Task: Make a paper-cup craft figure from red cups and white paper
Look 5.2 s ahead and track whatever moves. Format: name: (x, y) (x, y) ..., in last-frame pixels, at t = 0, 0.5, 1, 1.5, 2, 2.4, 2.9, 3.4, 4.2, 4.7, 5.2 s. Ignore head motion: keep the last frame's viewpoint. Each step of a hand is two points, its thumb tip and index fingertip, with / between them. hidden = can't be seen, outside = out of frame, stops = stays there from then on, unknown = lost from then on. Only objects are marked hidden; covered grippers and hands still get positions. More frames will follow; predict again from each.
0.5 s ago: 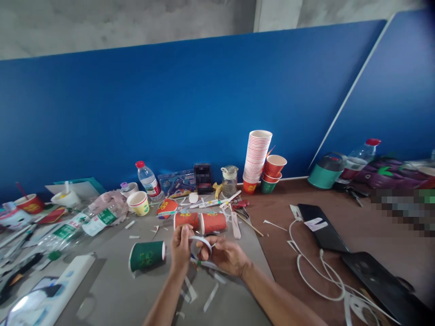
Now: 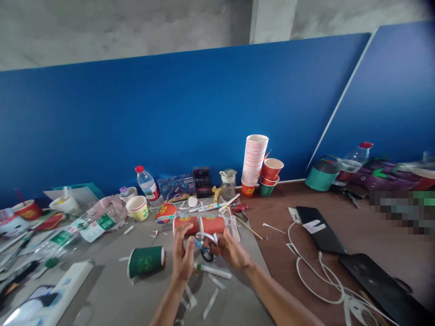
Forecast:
thin white tape roll: (206, 243) (202, 243) (204, 243) (208, 243) (212, 241) (237, 215) (251, 213) (248, 215) stops
red paper cup with green-striped white tab: (186, 225) (186, 225) (186, 225) (186, 225) (186, 225) (186, 225) (173, 226) (172, 227) (203, 237) (216, 222) (216, 220)
short strip of white tape: hidden hidden hidden hidden hidden (183, 219) (165, 224) hidden hidden (195, 232) (214, 233)
left hand: (193, 236)/(193, 227) (201, 239)/(204, 241) (198, 234)/(199, 236) (203, 237)/(203, 240) (201, 238)/(199, 241) (172, 226)/(181, 223) (182, 227)/(174, 220) (176, 228)/(163, 217) (214, 251)/(185, 227) (192, 233)/(195, 231) (207, 239)/(210, 235)
right hand: (228, 228)/(209, 252) (209, 245)/(205, 253) (210, 252)/(206, 256) (214, 246)/(214, 255) unknown

